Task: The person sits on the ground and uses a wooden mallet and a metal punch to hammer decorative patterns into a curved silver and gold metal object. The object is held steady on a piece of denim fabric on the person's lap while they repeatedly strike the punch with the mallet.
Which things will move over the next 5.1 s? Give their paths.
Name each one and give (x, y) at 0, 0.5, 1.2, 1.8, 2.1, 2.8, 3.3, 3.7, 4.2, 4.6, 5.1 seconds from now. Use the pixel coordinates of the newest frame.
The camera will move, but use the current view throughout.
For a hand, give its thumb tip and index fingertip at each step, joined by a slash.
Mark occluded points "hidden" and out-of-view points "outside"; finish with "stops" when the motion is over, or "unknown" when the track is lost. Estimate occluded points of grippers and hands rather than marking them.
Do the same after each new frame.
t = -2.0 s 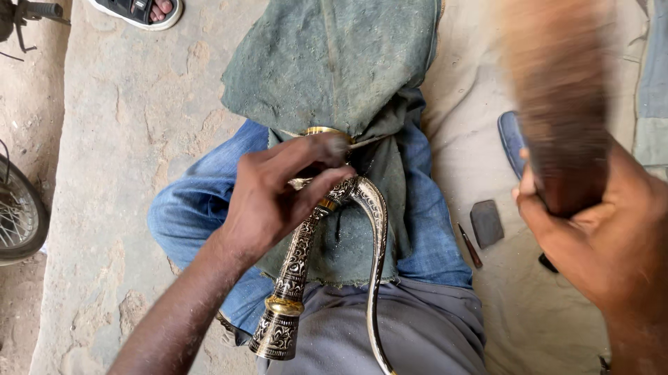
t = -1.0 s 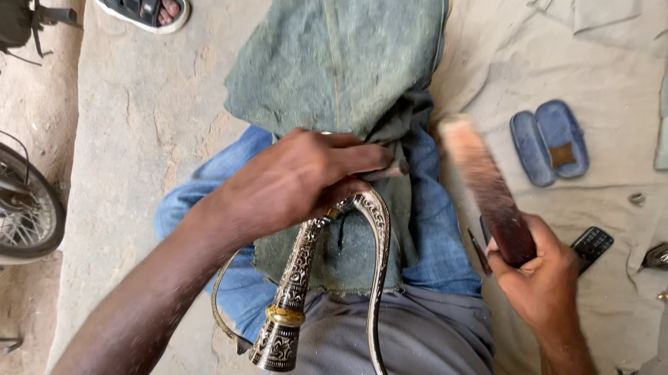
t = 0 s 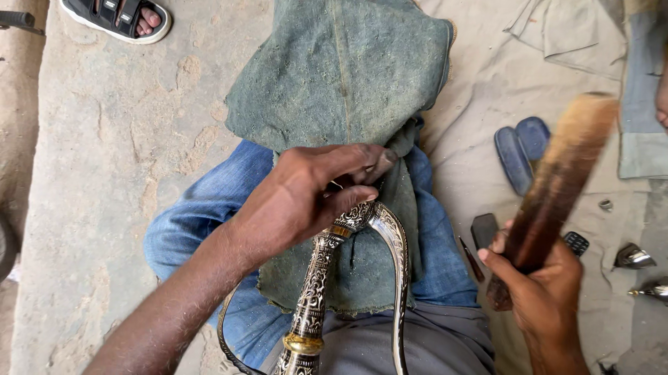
wooden mallet: (551, 198) (533, 187) (481, 216) hidden hidden hidden hidden (473, 231) (532, 224) (516, 226) hidden
metal punch: (376, 167) (414, 169) (234, 186) (157, 318) (193, 331) (216, 307) (259, 290) (433, 194) (439, 200) (448, 214) (185, 270)
engraved silver and gold ewer: (324, 255) (332, 252) (326, 261) (326, 261) (326, 261) (326, 261) (326, 261) (327, 269) (328, 273) (333, 277) (330, 268)
left hand: (376, 198)/(385, 155) (411, 189)/(430, 154) (257, 201)/(248, 184) (186, 313)/(175, 310) (213, 320)/(200, 317) (232, 305)/(226, 301) (295, 288)/(284, 276) (423, 215)/(440, 184) (426, 216)/(447, 187) (431, 214)/(454, 200) (201, 278)/(208, 275)
right hand: (486, 253)/(507, 227) (513, 235)/(525, 221) (480, 264)/(489, 243) (451, 253)/(458, 234) (431, 274)/(423, 264) (447, 269)/(438, 262) (468, 274)/(458, 248) (482, 253)/(490, 247) (509, 266)/(524, 249) (513, 269)/(527, 245) (471, 271)/(480, 253)

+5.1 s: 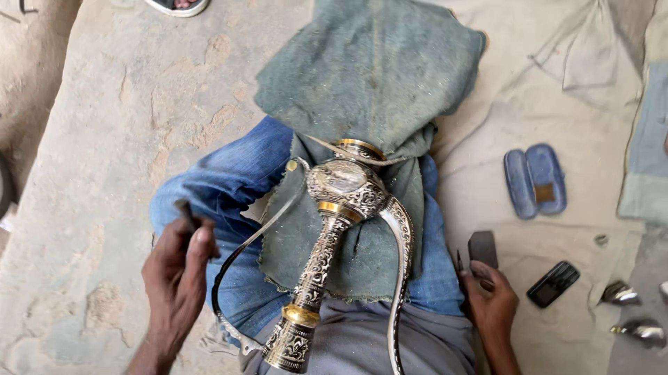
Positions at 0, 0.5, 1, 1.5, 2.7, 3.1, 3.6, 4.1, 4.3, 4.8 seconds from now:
metal punch: (191, 220) (175, 299) outside hidden (262, 225) (333, 0) outside outside (277, 25) (268, 30)
engraved silver and gold ewer: (329, 242) (329, 247) (370, 228) (343, 245) (362, 237) (362, 239) (366, 243) (366, 252) (362, 252) (381, 257)
left hand: (205, 230)/(211, 229) (177, 312)/(189, 301) (460, 25)/outside outside (263, 232)/(269, 246) (329, 12)/outside outside outside (277, 15)/(288, 21) (275, 21)/(296, 17)
right hand: (461, 272)/(472, 257) (413, 312)/(405, 280) (367, 318)/(349, 292) (378, 318)/(351, 287) (409, 363)/(429, 354) (434, 319)/(433, 322) (433, 312)/(432, 312) (439, 314)/(437, 312) (439, 315)/(438, 311) (448, 316)/(448, 310)

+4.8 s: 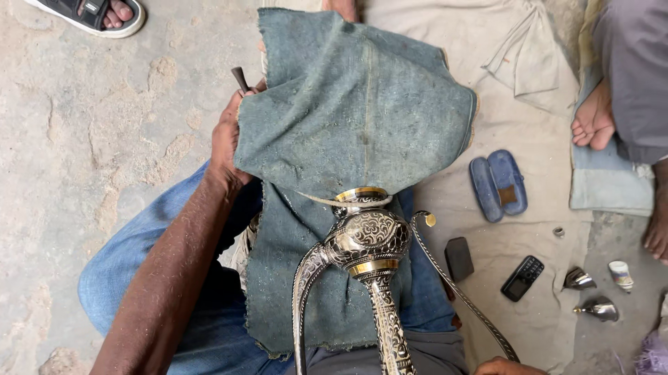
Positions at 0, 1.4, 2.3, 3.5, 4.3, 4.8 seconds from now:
wooden mallet: hidden (654, 278) (548, 159) (568, 170) (520, 204) (531, 224)
metal punch: (242, 83) (342, 244) (354, 245) (356, 251) (354, 251) (350, 256)
engraved silver and gold ewer: (380, 292) (368, 337) (369, 327) (365, 332) stops
left hand: (250, 76)/(273, 66) (351, 276)/(347, 234) (359, 276)/(354, 240) stops
right hand: (453, 345)/(452, 338) (549, 309)/(579, 287) (581, 266)/(576, 209) (614, 255)/(596, 218) (606, 258)/(594, 213) (619, 264)/(611, 214)

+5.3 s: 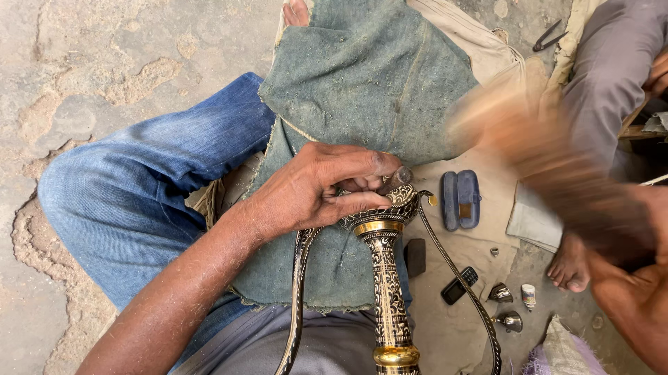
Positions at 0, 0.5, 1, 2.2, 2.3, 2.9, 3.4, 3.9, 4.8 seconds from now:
wooden mallet: (548, 172) (546, 175) (568, 181) (524, 237) (588, 229) (629, 238) (522, 250) (478, 219) (600, 206)
metal punch: (394, 181) (397, 178) (410, 185) (447, 216) (447, 215) (443, 216) (436, 224) (382, 159) (429, 177)
engraved silver and gold ewer: (383, 257) (383, 258) (392, 262) (413, 282) (413, 281) (412, 282) (410, 282) (402, 264) (408, 259)
left hand: (386, 210)/(397, 173) (388, 207)/(404, 164) (404, 214)/(418, 177) (433, 235)/(452, 200) (432, 235)/(450, 200) (429, 237)/(448, 201) (427, 241)/(444, 211) (390, 195)/(381, 163) (421, 206)/(439, 169)
right hand: (579, 246)/(590, 204) (579, 246)/(589, 206) (550, 256)/(563, 230) (569, 281)/(580, 243) (573, 279)/(591, 240) (581, 287)/(582, 258) (562, 276)/(578, 255) (498, 257)/(499, 234) (530, 257)/(546, 237)

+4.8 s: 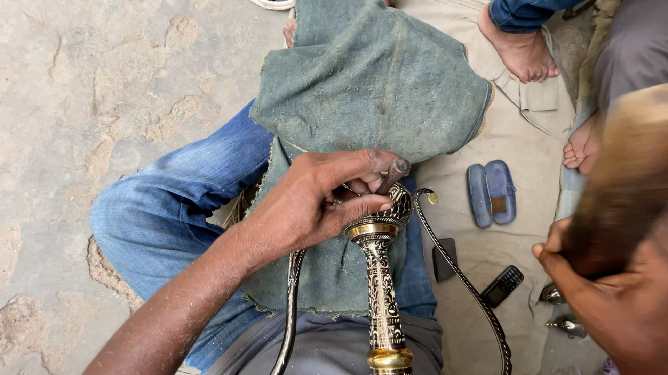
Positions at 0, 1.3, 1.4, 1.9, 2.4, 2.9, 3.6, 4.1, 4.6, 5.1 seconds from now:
wooden mallet: (621, 185) (558, 210) (574, 197) (585, 174) (565, 190) (627, 165) (545, 200) (583, 198) (633, 194) (535, 228)
metal punch: (391, 176) (401, 189) (401, 189) (390, 181) (388, 179) (385, 182) (383, 187) (406, 184) (410, 194) (407, 196)
engraved silver and gold ewer: (377, 260) (371, 259) (370, 258) (366, 260) (365, 259) (360, 257) (358, 252) (375, 260) stops
left hand: (386, 206)/(400, 167) (390, 216)/(411, 174) (388, 215)/(409, 175) (378, 209)/(395, 167) (377, 208)/(392, 166) (374, 208)/(392, 164) (374, 211)/(392, 175) (395, 213)/(405, 178) (398, 217)/(414, 182) (398, 222)/(417, 179)
right hand: (544, 251)/(559, 227) (583, 247)/(585, 216) (582, 246)/(585, 216) (543, 252)/(555, 211) (663, 238)/(626, 230) (652, 245)/(618, 238) (563, 255)/(576, 228) (621, 248)/(591, 241) (616, 268)/(597, 254) (613, 263)/(593, 251)

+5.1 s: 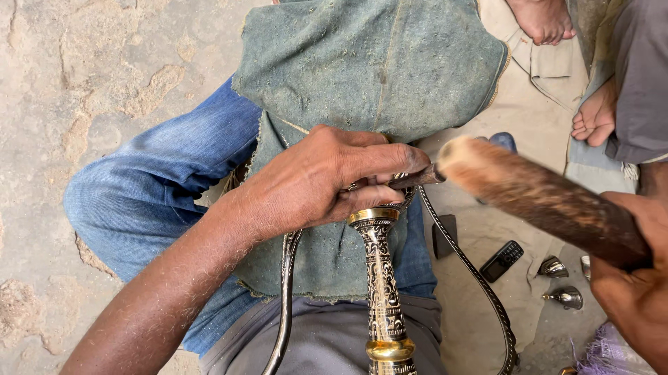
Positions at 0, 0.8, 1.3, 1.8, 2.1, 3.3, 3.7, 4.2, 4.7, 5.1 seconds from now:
wooden mallet: (543, 203) (561, 208) (622, 189) (539, 212) (580, 146) (620, 216) (538, 229) (619, 232) (511, 252) (510, 251)
metal punch: (413, 178) (412, 177) (409, 177) (400, 182) (426, 165) (472, 198) (466, 200) (459, 202) (458, 208) (457, 211)
engraved silver and gold ewer: (377, 249) (374, 245) (370, 243) (368, 242) (394, 252) (425, 264) (421, 262) (415, 260) (411, 260) (409, 261)
left hand: (404, 207)/(426, 158) (400, 203)/(424, 160) (397, 201)/(426, 164) (392, 201)/(422, 167) (422, 199)/(437, 162) (452, 216)/(481, 176) (442, 218)/(472, 182) (433, 220)/(475, 185) (436, 224)/(476, 192) (438, 224)/(479, 199)
right hand: (623, 238)/(602, 227) (595, 249)/(593, 224) (597, 250)/(594, 226) (580, 251)/(585, 230) (521, 222)/(534, 201) (529, 274)/(557, 271) (535, 281)/(563, 269) (527, 281)/(546, 270) (521, 287)/(541, 271) (520, 286)/(540, 267)

